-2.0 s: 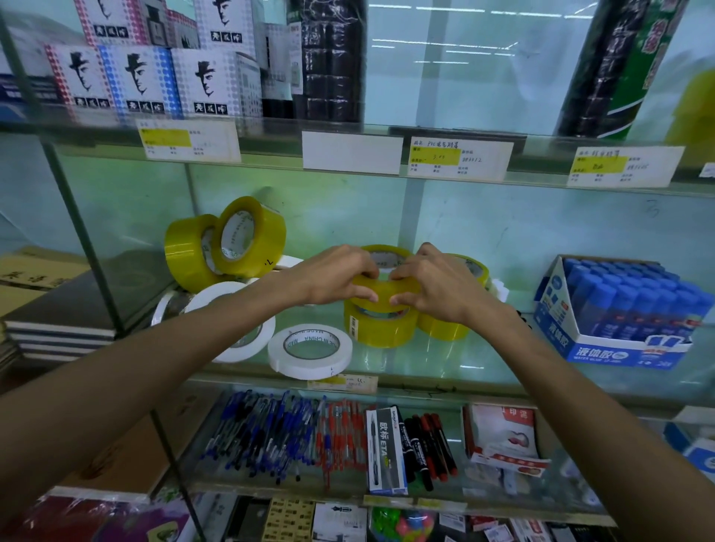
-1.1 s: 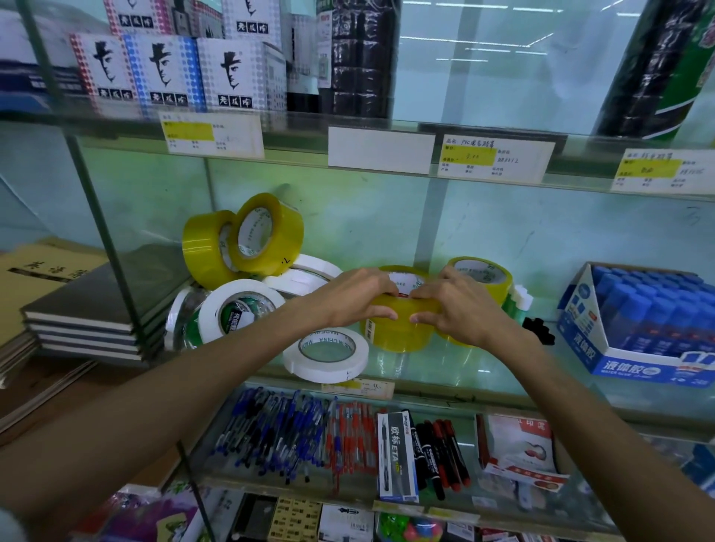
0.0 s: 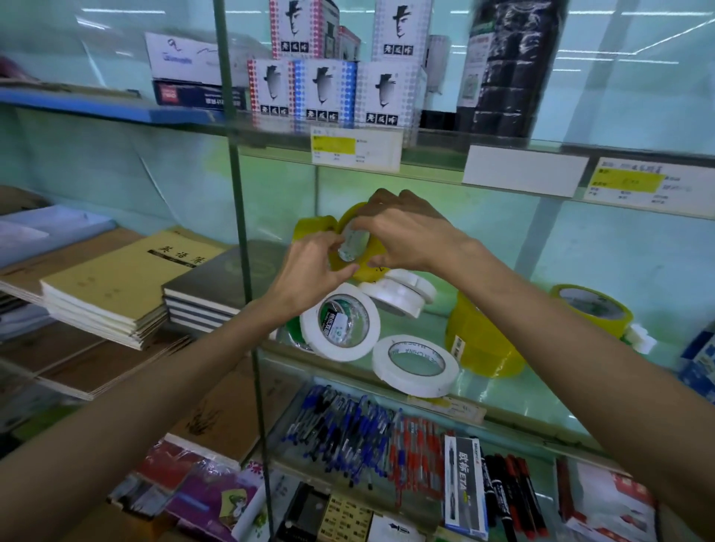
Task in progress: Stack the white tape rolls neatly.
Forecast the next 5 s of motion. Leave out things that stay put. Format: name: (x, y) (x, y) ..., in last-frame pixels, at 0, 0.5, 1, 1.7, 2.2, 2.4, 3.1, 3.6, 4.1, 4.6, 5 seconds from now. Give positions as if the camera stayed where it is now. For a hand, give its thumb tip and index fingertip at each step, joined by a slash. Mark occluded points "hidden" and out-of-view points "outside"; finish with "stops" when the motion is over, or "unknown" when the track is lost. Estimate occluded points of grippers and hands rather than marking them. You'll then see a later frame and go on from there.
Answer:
yellow packing tape roll: (361, 242) (361, 240) (404, 229) (524, 256) (534, 289) (535, 295) (530, 298) (538, 301) stops
yellow packing tape roll: (312, 231) (312, 231) (312, 231) (312, 231) (312, 231) (312, 231) (312, 231) (318, 247) (319, 260) (320, 251) (335, 242)
left hand: (358, 264)/(346, 244) (363, 275)/(354, 263) (394, 259)/(394, 240) (496, 274)/(497, 255) (502, 302)/(505, 288) (498, 306)/(502, 292) (494, 308)/(502, 291) (347, 265)/(353, 263) (310, 246)/(315, 239) (304, 246)/(308, 245) (317, 250)/(322, 239)
right hand: (372, 261)/(357, 234) (378, 267)/(379, 255) (408, 259)/(407, 235) (511, 282)/(512, 253) (517, 310)/(518, 289) (513, 315)/(514, 295) (498, 309)/(500, 288) (407, 267)/(416, 247) (327, 270)/(352, 278) (321, 271)/(334, 272) (339, 261)/(346, 260)

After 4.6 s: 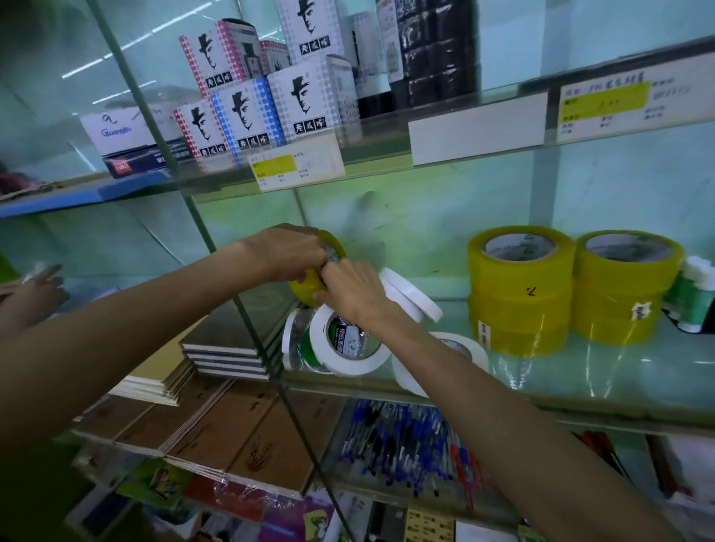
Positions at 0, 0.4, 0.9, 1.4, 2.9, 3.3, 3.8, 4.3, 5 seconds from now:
yellow packing tape roll: (317, 268) (329, 256) (353, 229) (398, 222) (521, 228) stops
left hand: (297, 269)/(302, 267) (310, 270)/(313, 257) (340, 250)/(342, 227) (390, 243)/(393, 215) (516, 248)/(512, 222) (512, 252)/(505, 220) (513, 251)/(502, 221) (505, 255)/(502, 219) (371, 374)/(372, 351)
right hand: (320, 290)/(333, 288) (334, 276)/(342, 272) (363, 248)/(360, 229) (414, 239)/(408, 213) (543, 239)/(529, 213) (542, 241)/(528, 217) (541, 247)/(531, 220) (542, 246)/(532, 210) (421, 313)/(419, 293)

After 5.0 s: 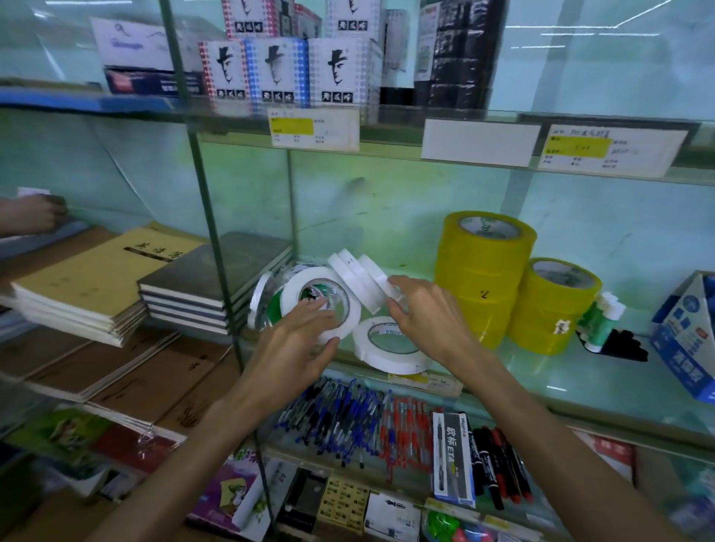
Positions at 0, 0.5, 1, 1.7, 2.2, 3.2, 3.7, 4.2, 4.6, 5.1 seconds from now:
white tape roll: (392, 343) (392, 343) (419, 343) (554, 373) (555, 375) (560, 382) stops
white tape roll: (321, 304) (321, 304) (321, 304) (321, 304) (321, 304) (321, 304) (319, 300) (318, 303) (328, 310) (323, 320)
left hand: (335, 341)/(340, 320) (324, 355)/(332, 331) (348, 361)/(357, 333) (499, 393)/(509, 359) (534, 412)/(545, 379) (325, 352)/(330, 332) (300, 341)/(317, 323) (318, 333)/(322, 321) (333, 340)/(335, 324) (330, 357)/(329, 338)
right hand: (390, 295)/(391, 278) (382, 311)/(388, 292) (416, 377)/(416, 353) (549, 411)/(552, 384) (550, 408)/(551, 395) (331, 335)/(326, 314) (319, 338)/(320, 318) (332, 332)/(330, 318) (344, 337)/(340, 323) (342, 349)/(335, 332)

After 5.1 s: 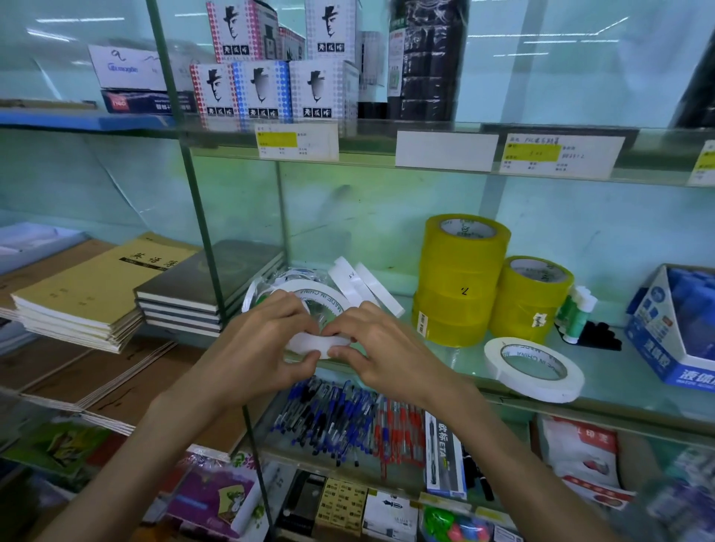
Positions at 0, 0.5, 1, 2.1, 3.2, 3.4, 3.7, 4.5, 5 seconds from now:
white tape roll: (309, 317) (342, 306) (376, 308) (541, 344) (544, 363) stops
white tape roll: (380, 289) (380, 289) (380, 289) (380, 289) (380, 289) (380, 289) (374, 292) (381, 278) (445, 306)
left hand: (318, 352)/(317, 335) (322, 337)/(308, 299) (353, 337)/(348, 305) (517, 366)/(520, 337) (446, 347)/(449, 333) (395, 321)/(394, 316) (364, 316)/(365, 313) (376, 300)/(379, 275) (447, 328)/(444, 308)
right hand: (329, 345)/(322, 330) (343, 335)/(342, 317) (378, 335)/(376, 316) (546, 376)/(543, 358) (464, 329)/(461, 315) (405, 308)/(401, 288) (379, 307)/(378, 281) (398, 304)/(382, 286) (469, 338)/(448, 313)

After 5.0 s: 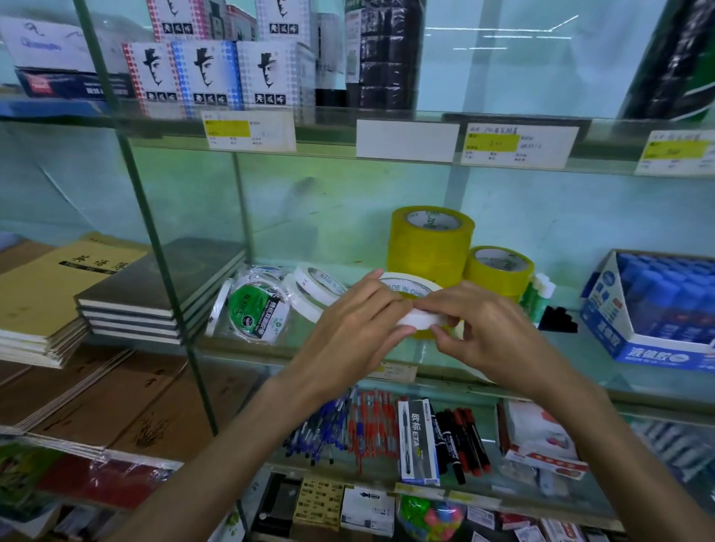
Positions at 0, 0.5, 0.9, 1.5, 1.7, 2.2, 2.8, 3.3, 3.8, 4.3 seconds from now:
white tape roll: (411, 300) (506, 320) (520, 324) (509, 331) stops
white tape roll: (323, 286) (323, 286) (323, 286) (323, 286) (323, 286) (323, 286) (322, 284) (331, 275) (335, 268) (397, 295)
left hand: (413, 322)/(410, 302) (513, 343)/(509, 325) (520, 347)/(516, 331) (504, 359)/(507, 337) (493, 357)/(506, 331) (407, 330)/(415, 316) (324, 327)/(330, 317) (317, 329)/(323, 321) (323, 296)/(319, 289) (377, 316)/(380, 296)
right hand: (435, 331)/(414, 307) (532, 355)/(512, 328) (540, 357)/(523, 330) (534, 368)/(509, 343) (527, 362)/(509, 336) (417, 316)/(410, 304) (322, 292)/(319, 271) (322, 290)/(321, 267) (333, 289)/(326, 269) (400, 319)/(382, 299)

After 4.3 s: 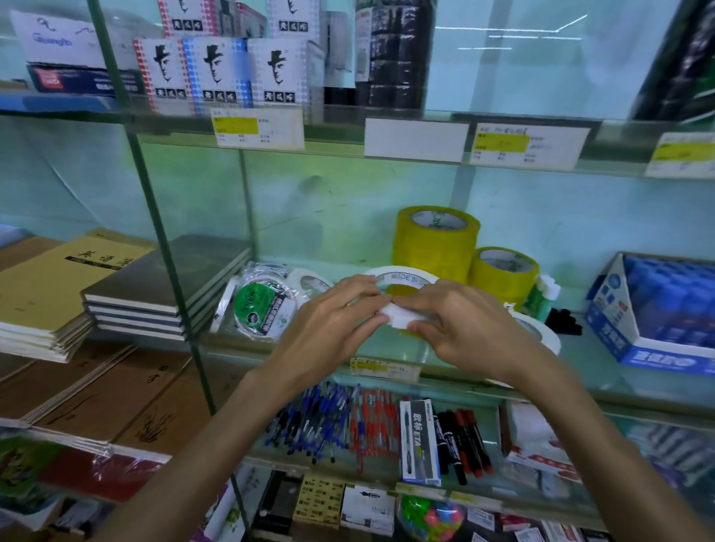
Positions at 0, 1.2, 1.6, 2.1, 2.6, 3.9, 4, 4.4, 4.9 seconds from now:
white tape roll: (402, 295) (508, 320) (506, 323) (512, 321) stops
white tape roll: (312, 286) (312, 286) (312, 286) (312, 286) (313, 291) (347, 286) (346, 295) stops
left hand: (382, 315)/(386, 295) (492, 332)/(492, 320) (484, 334)/(491, 318) (372, 322)/(377, 312) (305, 323)/(315, 308) (333, 308)/(340, 307) (331, 310)/(339, 311) (329, 315)/(339, 320) (326, 317)/(339, 318)
right hand: (406, 319)/(387, 299) (521, 344)/(501, 314) (517, 345)/(499, 317) (386, 300)/(372, 289) (307, 324)/(309, 303) (358, 312)/(355, 307) (360, 316)/(356, 313) (360, 320)/(358, 319) (369, 320)/(357, 315)

